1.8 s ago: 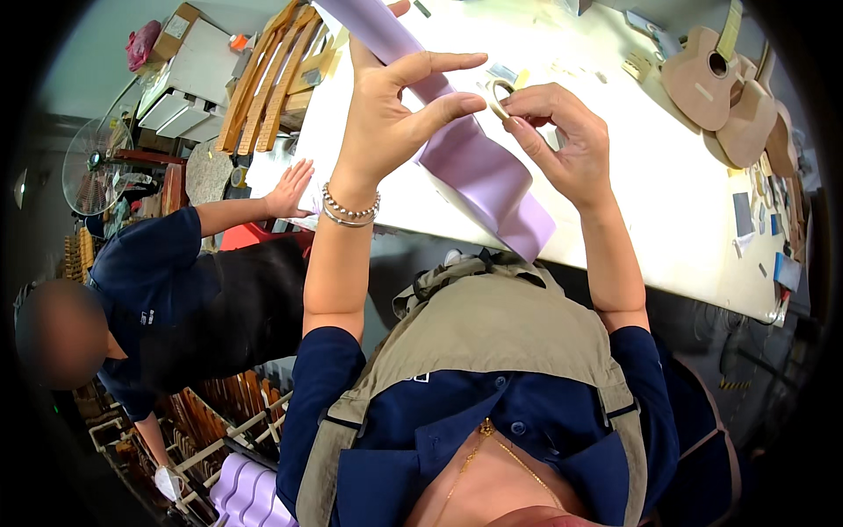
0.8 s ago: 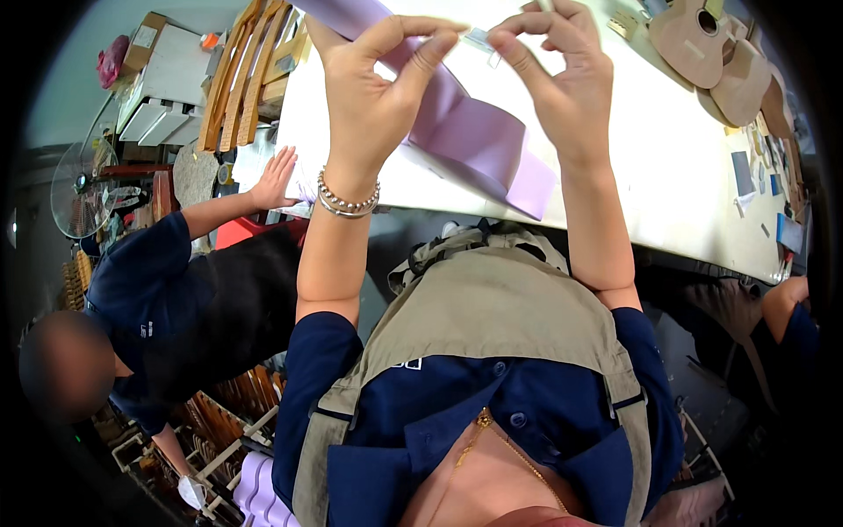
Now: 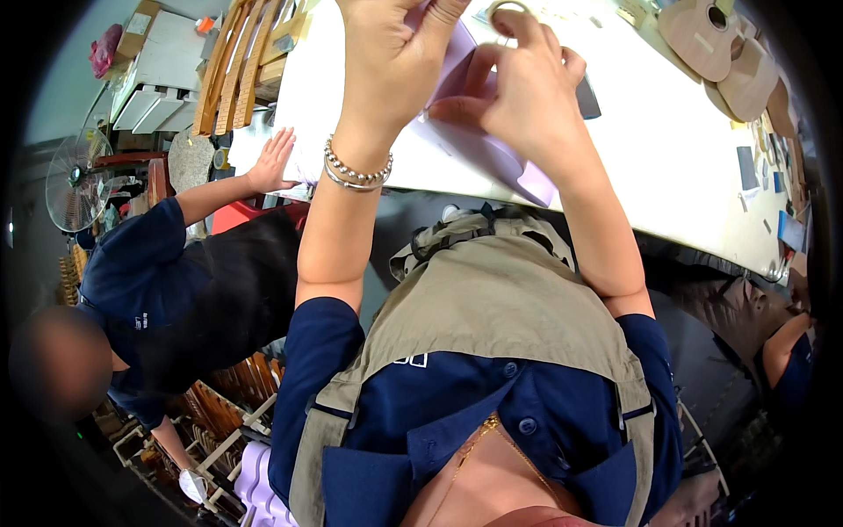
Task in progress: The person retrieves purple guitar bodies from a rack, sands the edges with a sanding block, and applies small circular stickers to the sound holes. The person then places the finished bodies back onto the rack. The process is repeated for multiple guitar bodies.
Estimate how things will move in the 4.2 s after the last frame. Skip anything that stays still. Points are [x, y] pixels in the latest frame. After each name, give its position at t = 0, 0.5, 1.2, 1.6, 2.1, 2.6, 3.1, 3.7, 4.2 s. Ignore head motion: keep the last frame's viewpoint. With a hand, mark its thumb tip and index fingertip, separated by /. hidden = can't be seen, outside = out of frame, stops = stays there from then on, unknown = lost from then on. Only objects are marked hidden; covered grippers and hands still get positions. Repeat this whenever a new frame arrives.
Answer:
purple ukulele body: [454, 66] [433, 82] [479, 114] [492, 106] [472, 107] [338, 217] [366, 290] [497, 502] outside
small roll of masking tape: [510, 16] [594, 104] [630, 160] stops
left hand: outside [337, 5]/outside [338, 38]/[373, 28] [319, 46]/[358, 25] [277, 83]/[309, 40] [229, 199]/[208, 186] [311, 330]/[264, 333] outside outside
right hand: [455, 98]/[473, 69] [626, 153]/[633, 139] [556, 204]/[558, 181] [594, 164]/[564, 144] [560, 144]/[520, 148] [504, 116]/[467, 149] [489, 138]/[468, 178] [414, 223]/[423, 250] [418, 282]/[435, 296]

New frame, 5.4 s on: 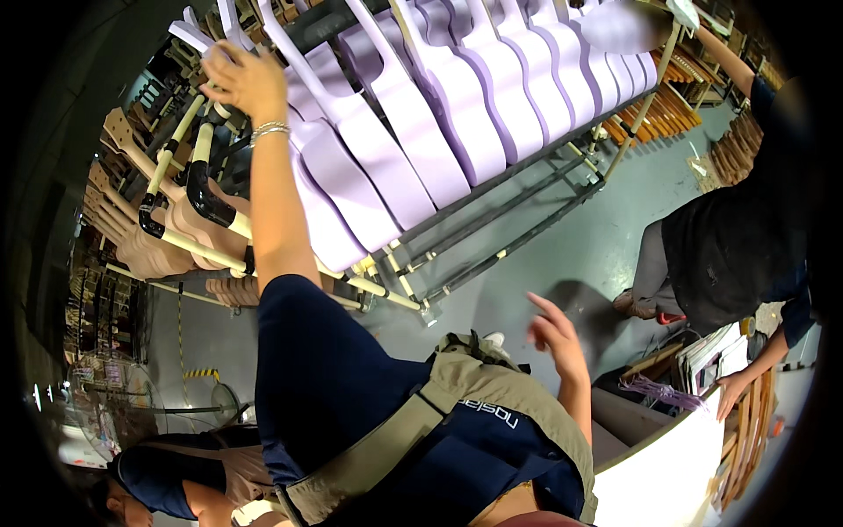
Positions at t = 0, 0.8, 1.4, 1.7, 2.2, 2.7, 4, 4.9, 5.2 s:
purple ukulele body: [311, 204] [342, 195] [689, 424] [643, 445] [635, 463] [645, 468] [599, 508] [643, 481] [656, 482]
left hand: [268, 48]/[231, 40] [215, 89]/[229, 79] [726, 245]/[727, 227] [752, 373]/[749, 368] [719, 456]/[720, 446] [715, 461]/[710, 458] [687, 526]/[696, 524] [710, 460]/[699, 466] [712, 454]/[703, 460]
right hand: [542, 321]/[531, 301] [517, 337]/[510, 323] [626, 470]/[630, 452] outside/[597, 510] outside/[577, 519] outside [548, 499]/[540, 519] [588, 526]/outside outside

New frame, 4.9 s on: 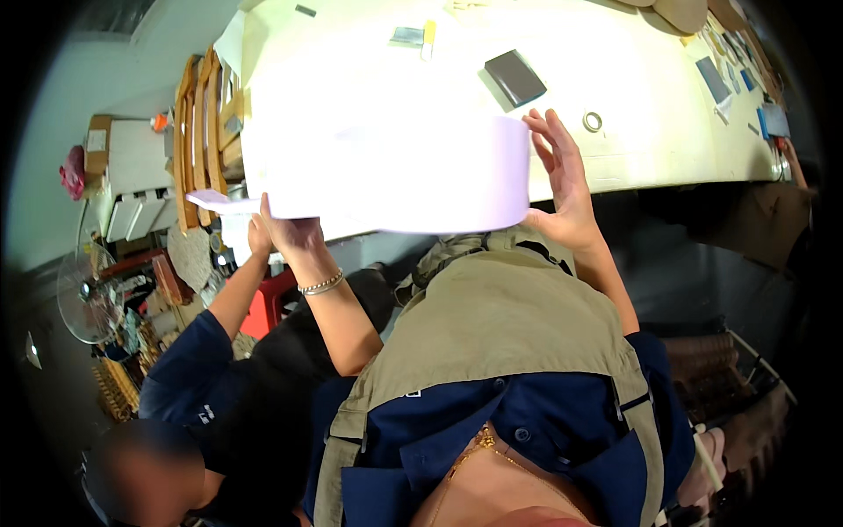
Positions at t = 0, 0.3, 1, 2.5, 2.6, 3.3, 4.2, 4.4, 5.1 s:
purple ukulele body: [375, 171] [355, 167] [377, 183] [392, 139] [394, 142] [399, 150] [426, 154] [426, 154] [409, 173]
small roll of masking tape: [593, 121] [593, 121] [593, 121] [593, 121] [593, 121] [593, 121] [597, 124] [598, 118] [511, 212]
left hand: [267, 189]/[281, 173] [265, 194]/[276, 177] [278, 170]/[253, 163] [282, 155]/[301, 144] [282, 156]/[301, 145] [292, 170]/[312, 159] [339, 151]/[358, 151] [358, 153]/[371, 170] [492, 228]/[483, 223]
right hand: [505, 218]/[542, 113] [504, 201]/[498, 136] [500, 186]/[528, 118] [570, 150]/[532, 130] [571, 151]/[532, 131] [498, 180]/[500, 146] [593, 131]/[598, 126] [589, 127]/[593, 126] [523, 225]/[520, 213]

